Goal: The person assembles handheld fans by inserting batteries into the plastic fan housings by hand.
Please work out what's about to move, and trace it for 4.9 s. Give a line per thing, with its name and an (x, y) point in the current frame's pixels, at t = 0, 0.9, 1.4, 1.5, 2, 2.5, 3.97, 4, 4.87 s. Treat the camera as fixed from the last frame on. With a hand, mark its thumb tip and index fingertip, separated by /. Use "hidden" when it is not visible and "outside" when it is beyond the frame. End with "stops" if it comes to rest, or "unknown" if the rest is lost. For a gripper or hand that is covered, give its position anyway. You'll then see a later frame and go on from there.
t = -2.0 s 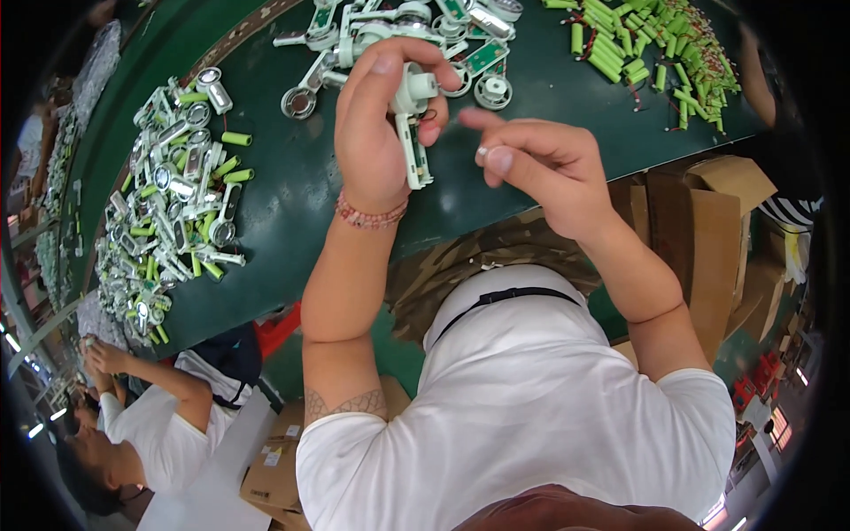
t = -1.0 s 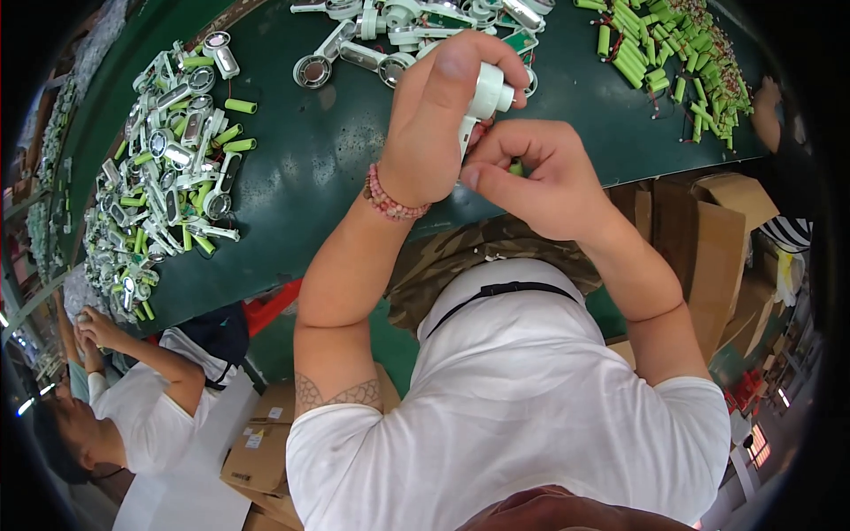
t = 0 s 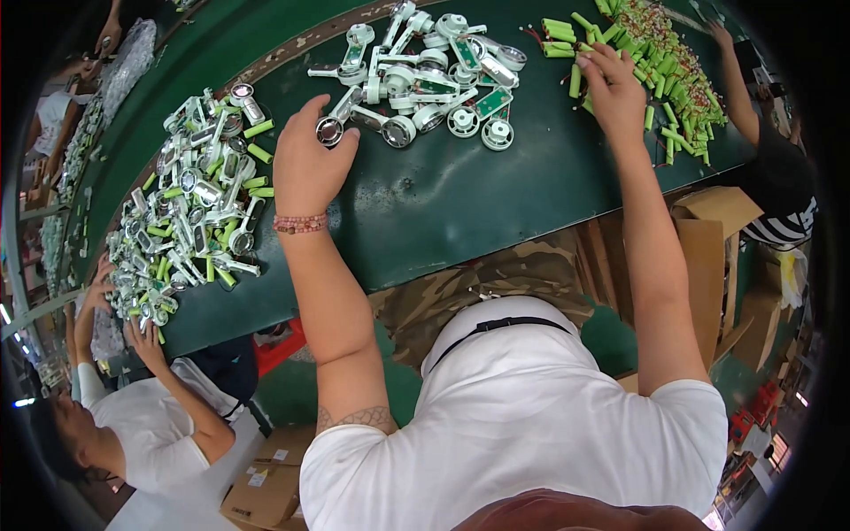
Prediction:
mint plastic fan housing: (336, 119) (371, 125) (409, 161) (411, 162) (406, 172) (423, 177) (421, 189) (415, 191) (201, 181)
green battery with wires: hidden (528, 156) (470, 229) (466, 230) hidden hidden hidden hidden hidden
left hand: (342, 128)/(325, 100) (351, 97)/(371, 69) (363, 92)/(415, 116) (367, 92)/(419, 119) (362, 90)/(406, 131) (384, 93)/(434, 136) (406, 89)/(454, 140) (409, 103)/(456, 144) (264, 109)/(244, 101)
right hand: (581, 62)/(584, 53) (539, 137)/(529, 121) (442, 204)/(438, 201) (436, 206)/(431, 205) (430, 225)/(425, 224) (433, 230)/(431, 231) (446, 234)/(438, 228) (446, 235)/(438, 229) (567, 81)/(565, 68)

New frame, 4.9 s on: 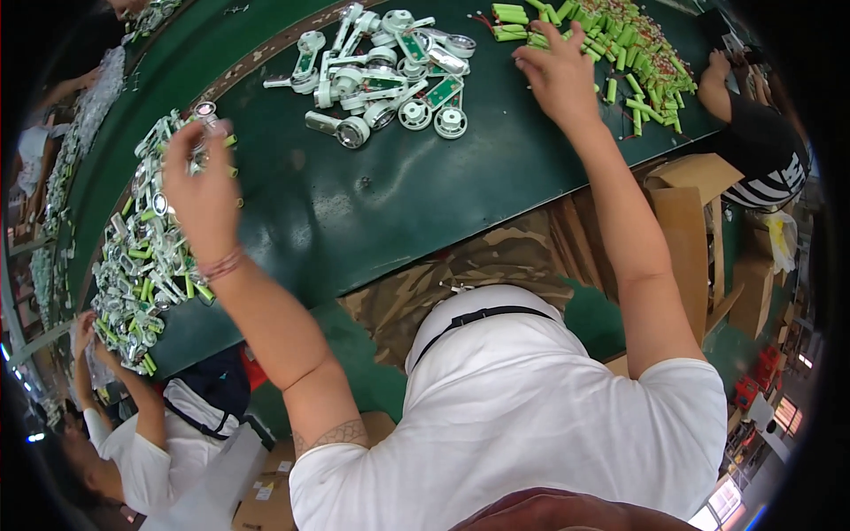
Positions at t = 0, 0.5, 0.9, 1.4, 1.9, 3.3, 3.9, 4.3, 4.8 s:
mint plastic fan housing: (340, 129) (327, 121) (315, 148) (328, 162) (341, 165) (193, 152) (193, 177) stops
green battery with wires: hidden (527, 85) (446, 197) (406, 230) (426, 238) hidden (208, 194) stops
mint plastic fan housing: hidden hidden hidden hidden hidden (342, 88) (317, 98) (277, 112) (338, 109)
green battery with wires: hidden hidden hidden hidden hidden hidden (514, 106) (457, 131) (448, 160)
left hand: (221, 125)/(203, 120) (339, 131)/(324, 109) (264, 113)/(327, 103) (290, 115)/(351, 113) (306, 115)/(370, 118) (207, 140)/(177, 135) (300, 89)/(294, 84) (253, 102)/(274, 82) (361, 109)/(332, 89)
right hand: (526, 63)/(522, 51) (554, 46)/(544, 35) (438, 164)/(426, 150) (368, 209)/(367, 207) (376, 210)/(377, 210) (535, 85)/(530, 75) (541, 63)/(531, 49) (481, 101)/(467, 91) (444, 129)/(433, 111)

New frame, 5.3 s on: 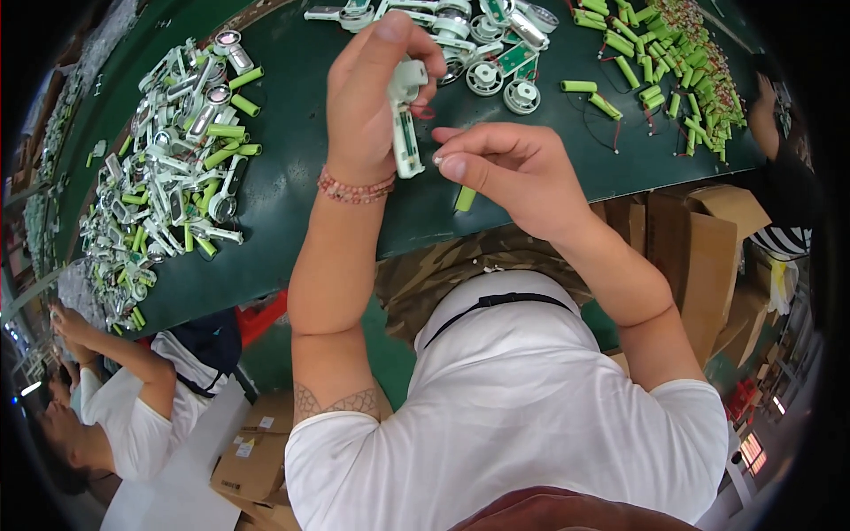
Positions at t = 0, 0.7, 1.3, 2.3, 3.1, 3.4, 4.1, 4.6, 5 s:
mint plastic fan housing: (406, 113) (435, 125) hidden hidden hidden hidden hidden hidden hidden
green battery with wires: (465, 198) (475, 215) (473, 211) hidden hidden hidden hidden hidden hidden
mint plastic fan housing: hidden hidden hidden (379, 31) (338, 7) (340, 54) (433, 112) (427, 126) (425, 118)
green battery with wires: (578, 86) (578, 86) (578, 86) (578, 86) (564, 88) (530, 124) (517, 128) (486, 151) (485, 140)
left hand: (373, 17)/(429, 55) (399, 25)/(464, 78) unknown
right hand: (453, 164)/(442, 153) (439, 182)/(439, 184) (445, 181)/(439, 175) (616, 106)/(619, 100) (596, 84)/(588, 61) (581, 94)/(563, 57) (486, 120)/(493, 71) (497, 120)/(486, 102) (494, 119)/(483, 92)

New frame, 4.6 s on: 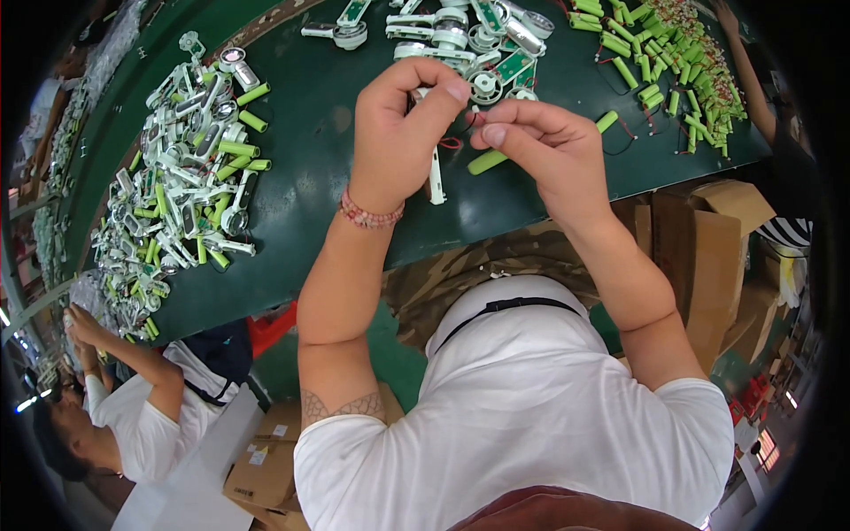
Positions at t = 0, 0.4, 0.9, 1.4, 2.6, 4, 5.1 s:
mint plastic fan housing: (428, 139) (425, 131) (437, 133) (388, 128) (429, 148) (125, 182) hidden
green battery with wires: (487, 161) (485, 149) (478, 130) (501, 212) hidden hidden hidden
left hand: (465, 94)/(467, 94) (473, 112)/(470, 105) (474, 99)/(476, 94) (352, 56)/(406, 73) (421, 74)/(457, 105) (101, 169)/(111, 164) (166, 54)/(162, 72)
right hand: (495, 130)/(484, 112) (492, 129)/(480, 103) (492, 112)/(474, 98) (451, 174)/(439, 170) (435, 200)/(440, 204) (513, 150)/(502, 136) (521, 176)/(511, 173)

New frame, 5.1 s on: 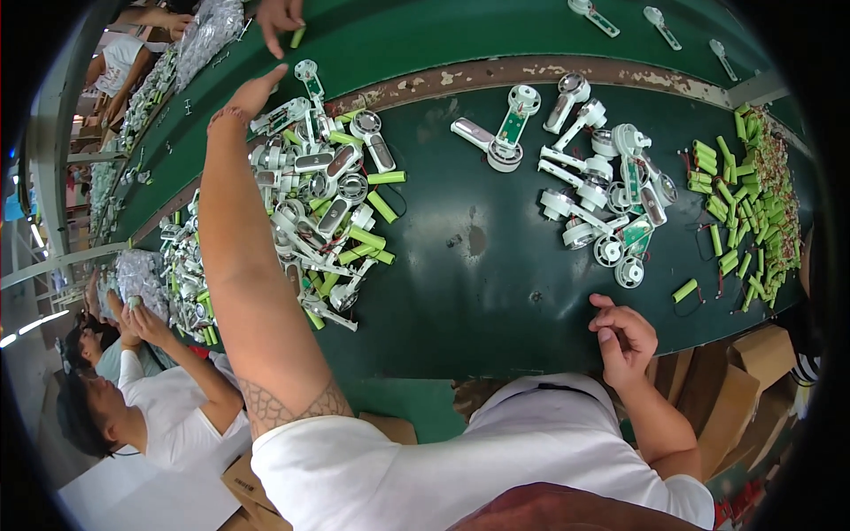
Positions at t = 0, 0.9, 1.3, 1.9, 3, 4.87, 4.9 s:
mint plastic fan housing: (591, 16) (487, 17) (495, 137) (508, 162) (569, 241) (599, 267) (599, 268)
green battery with wires: hidden hidden hidden (720, 208) (637, 312) (609, 352) (610, 352)
left hand: (277, 69)/(266, 83) (508, 60)/(501, 23) (525, 181)/(500, 126) (541, 213)/(528, 156) (604, 281)/(622, 235) (627, 290)/(638, 287) (627, 294)/(639, 286)
right hand: (606, 327)/(600, 325) (595, 322)/(593, 319) (660, 310)/(662, 304) (733, 219)/(732, 207) (652, 318)/(651, 307) (579, 350)/(580, 350) (578, 350)/(580, 350)

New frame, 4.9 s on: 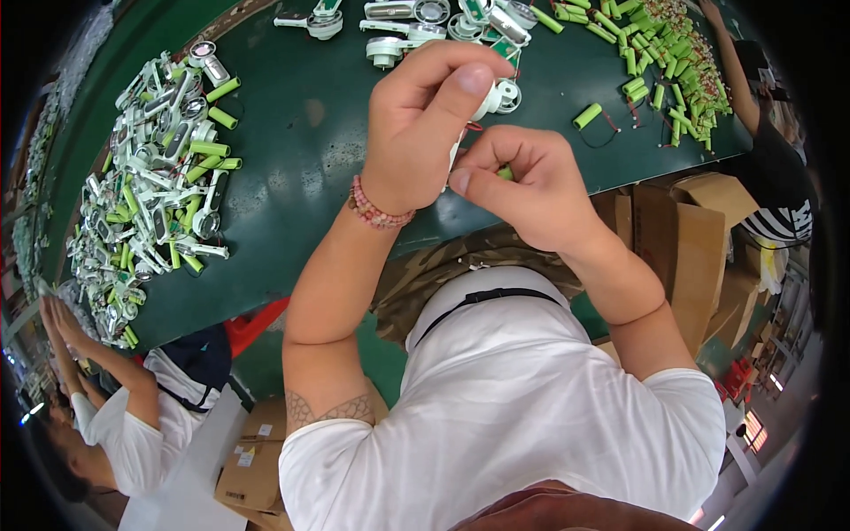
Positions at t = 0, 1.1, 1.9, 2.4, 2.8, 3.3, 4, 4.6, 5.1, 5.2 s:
mint plastic fan housing: (475, 113) (94, 169) hidden hidden hidden hidden hidden hidden hidden hidden
mint plastic fan housing: (312, 24) (312, 24) (332, 52) (350, 78) (386, 93) (395, 96) (433, 101) (444, 121) (453, 132) (450, 129)
green battery with wires: (587, 115) (587, 115) (561, 98) (498, 121) (440, 133) (479, 153) (483, 164) (491, 174) (489, 192) (485, 195)
left hand: (478, 71)/(501, 74) (102, 136)/(89, 135) (345, 53)/(341, 12) (284, 9)/(362, 24) (318, 11)/(401, 41) (322, 6)/(420, 44) (354, 30)/(452, 73) (343, 36)/(480, 84) stops
right hand: (460, 180)/(465, 183) (622, 141)/(625, 126) (585, 125)/(592, 107) (550, 125)/(543, 103) (461, 134)/(453, 125) (427, 158)/(418, 153) (435, 174)/(440, 173) (448, 182)/(449, 179) (453, 196)/(446, 186) (455, 199)/(447, 187)

